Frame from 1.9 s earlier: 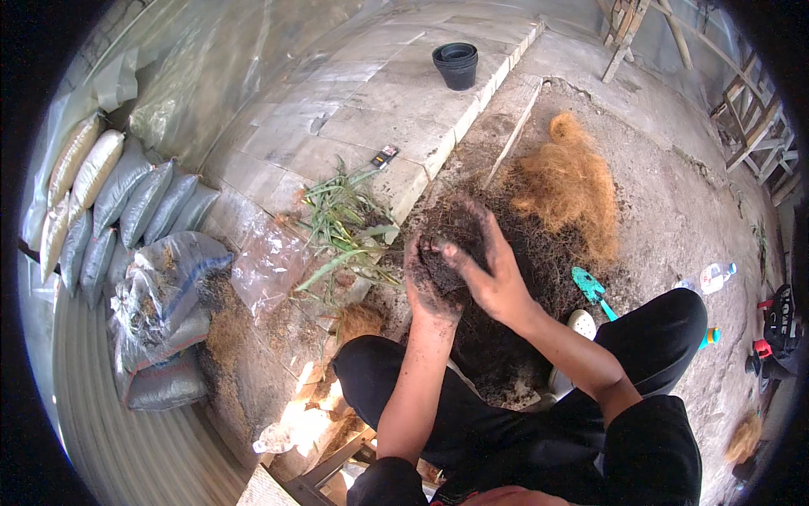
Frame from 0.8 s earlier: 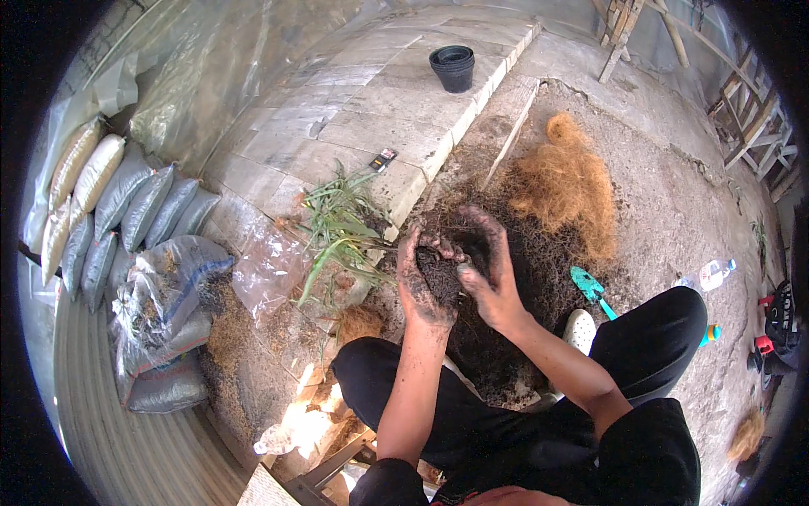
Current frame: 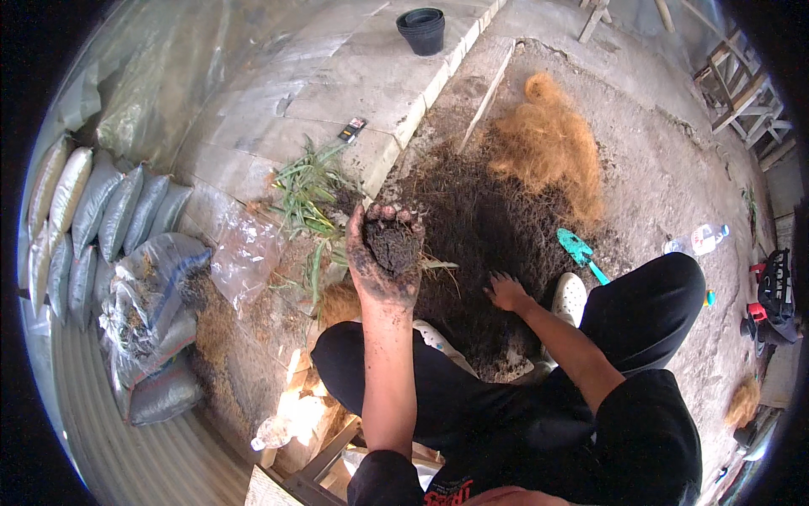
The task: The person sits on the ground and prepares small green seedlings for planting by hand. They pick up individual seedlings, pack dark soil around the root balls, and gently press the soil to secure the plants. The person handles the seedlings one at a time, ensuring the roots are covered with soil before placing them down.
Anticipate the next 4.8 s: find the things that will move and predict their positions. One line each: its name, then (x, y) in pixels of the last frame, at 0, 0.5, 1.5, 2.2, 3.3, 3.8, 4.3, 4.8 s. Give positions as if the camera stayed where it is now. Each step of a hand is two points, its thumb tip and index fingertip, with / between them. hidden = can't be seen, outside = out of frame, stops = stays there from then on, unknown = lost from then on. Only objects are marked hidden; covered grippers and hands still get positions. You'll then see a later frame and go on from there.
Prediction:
green seedling with dark soil root ball: (391, 245) (394, 243) (419, 234) (421, 233) (434, 234) (418, 236) (430, 231) (425, 230)
left hand: (355, 209)/(374, 213) (362, 207)/(377, 208) (387, 198)/(407, 198) (395, 201)/(411, 197) (393, 198)/(427, 189) (389, 199)/(420, 187) (405, 196)/(423, 186) (405, 203)/(425, 183)
right hand: (487, 292)/(494, 277) (475, 266)/(479, 252) (496, 232)/(489, 230) (495, 189)/(487, 182) (468, 181)/(448, 185) (424, 245)/(417, 209) (460, 224)/(436, 176) (415, 236)/(408, 190)

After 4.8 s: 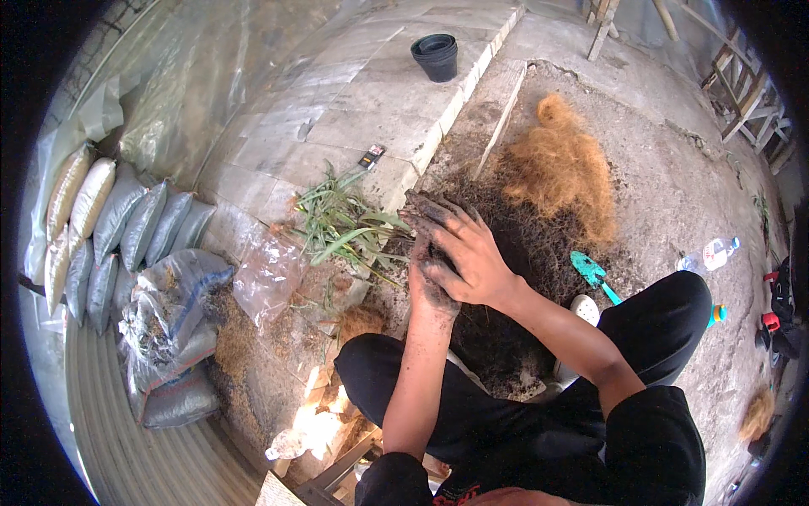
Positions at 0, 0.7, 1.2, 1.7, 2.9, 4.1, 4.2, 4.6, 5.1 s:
green seedling with dark soil root ball: (437, 258) (434, 254) (431, 263) (438, 264) (468, 244) stops
left hand: (420, 232)/(438, 213) (408, 227)/(426, 218) (409, 231)/(427, 222) (428, 232)/(458, 230) (439, 218)/(462, 200) (435, 212)/(457, 200) (434, 211)/(456, 199) (432, 202)/(458, 191) (450, 227)/(474, 208)
right hand: (428, 264)/(421, 221) (438, 274)/(430, 236) (442, 289)/(422, 250) (462, 294)/(442, 276) (487, 270)/(465, 227) (474, 269)/(457, 222) (476, 269)/(457, 222) (477, 271)/(458, 221) (475, 266)/(452, 243)

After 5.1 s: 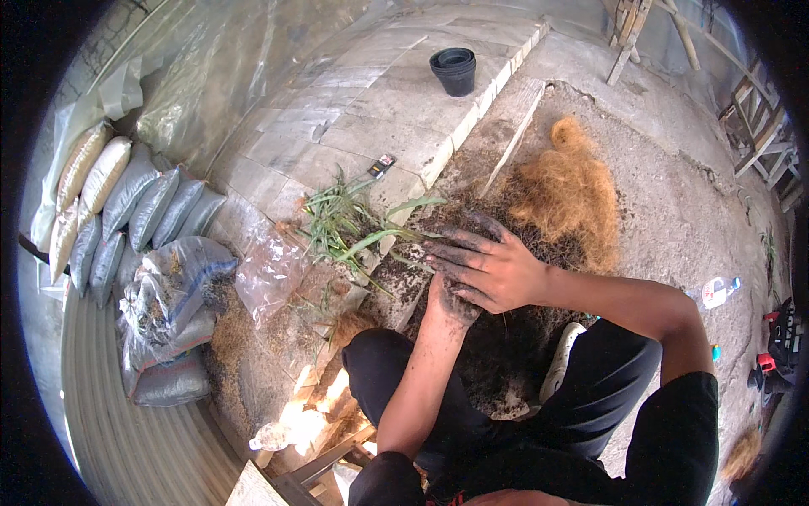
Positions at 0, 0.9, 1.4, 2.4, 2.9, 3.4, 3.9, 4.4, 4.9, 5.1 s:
green seedling with dark soil root ball: (456, 266) (407, 271) stops
left hand: (442, 249)/(469, 232) (375, 238)/(386, 242) (374, 237)/(384, 243) (377, 243)/(390, 248) stops
right hand: (462, 291)/(441, 266) (485, 244)/(490, 233) (493, 309)/(491, 297) (492, 339)/(498, 320) (495, 317)/(504, 315) (501, 286)/(500, 285) (494, 293)/(503, 298) (498, 302)/(511, 312) (501, 294)/(493, 290) (491, 282)/(485, 277)

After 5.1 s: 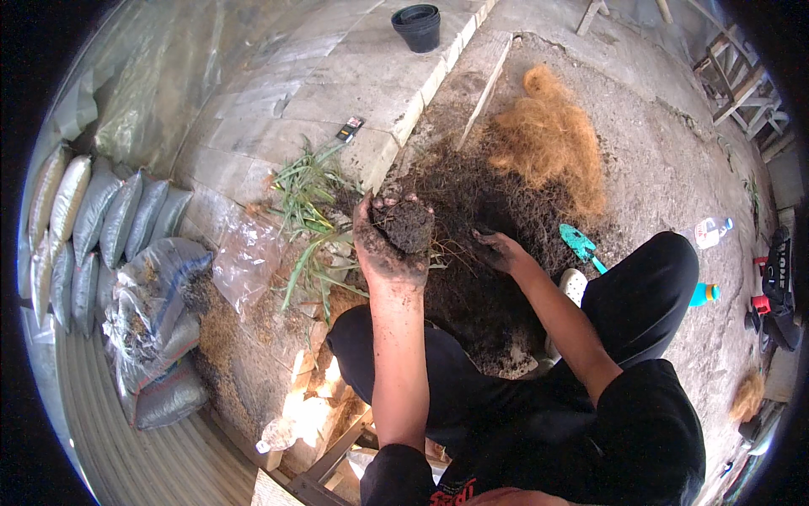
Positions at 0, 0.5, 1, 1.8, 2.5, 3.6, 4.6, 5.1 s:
green seedling with dark soil root ball: (404, 225) (402, 228) (401, 229) (399, 230) (409, 222) (426, 252) (412, 248) (410, 250)
left hand: (364, 196)/(376, 203) (361, 200)/(374, 205) (359, 200)/(370, 208) (360, 200)/(372, 206) (356, 198)/(390, 192) (374, 211)/(409, 193) (370, 204)/(399, 210) (390, 216)/(413, 213)
right hand: (481, 235)/(473, 231) (489, 242)/(488, 241) (497, 243)/(490, 241) (491, 249)/(486, 242) (482, 202)/(471, 193) (473, 184)/(437, 182) (449, 257)/(425, 178) (410, 274)/(394, 247)

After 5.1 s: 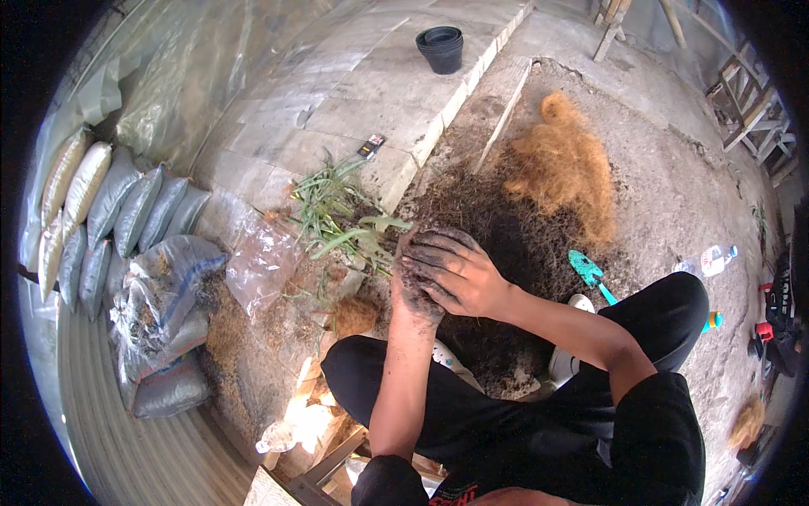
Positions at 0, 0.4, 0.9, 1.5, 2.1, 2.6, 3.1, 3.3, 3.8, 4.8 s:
green seedling with dark soil root ball: (427, 267) (428, 267) (434, 256) (449, 247) (439, 259) (398, 263) (395, 265) (395, 263) stops
left hand: (410, 234)/(432, 233) (403, 238)/(421, 236) (388, 222)/(422, 207) (396, 217)/(408, 213) (395, 222)/(431, 206) (365, 236)/(391, 232) (361, 235)/(382, 233) (364, 233)/(384, 232) stops
right hand: (426, 290)/(412, 263) (429, 290)/(416, 269) (485, 219)/(442, 220) (476, 226)/(451, 225) (436, 278)/(450, 237) (483, 218)/(474, 221) (500, 302)/(505, 303) (497, 301)/(500, 291) (486, 299)/(493, 278) (498, 283)/(499, 267)

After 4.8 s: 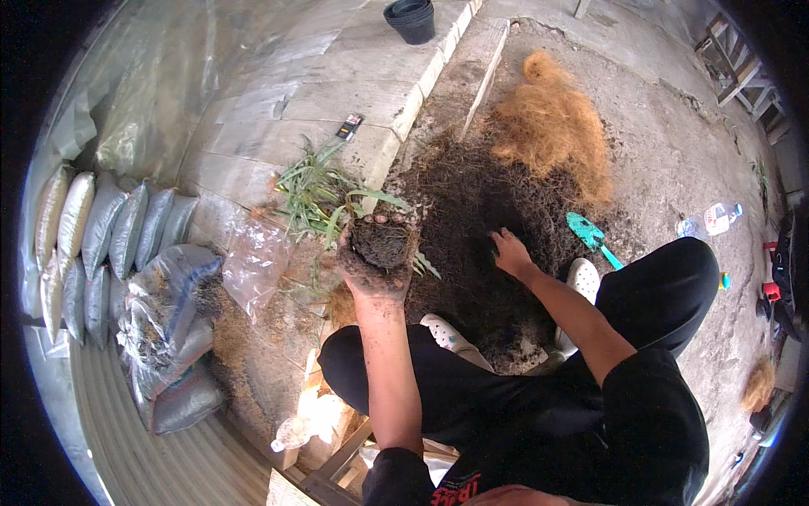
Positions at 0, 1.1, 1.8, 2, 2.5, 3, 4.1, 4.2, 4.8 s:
right hand: (495, 253)/(494, 236) (495, 273)/(495, 256) (498, 235)/(503, 232) (493, 252)/(488, 229) (492, 258)/(487, 237) (490, 228)/(487, 232) (448, 222)/(470, 205) (447, 226)/(470, 207) (481, 217)/(494, 219)

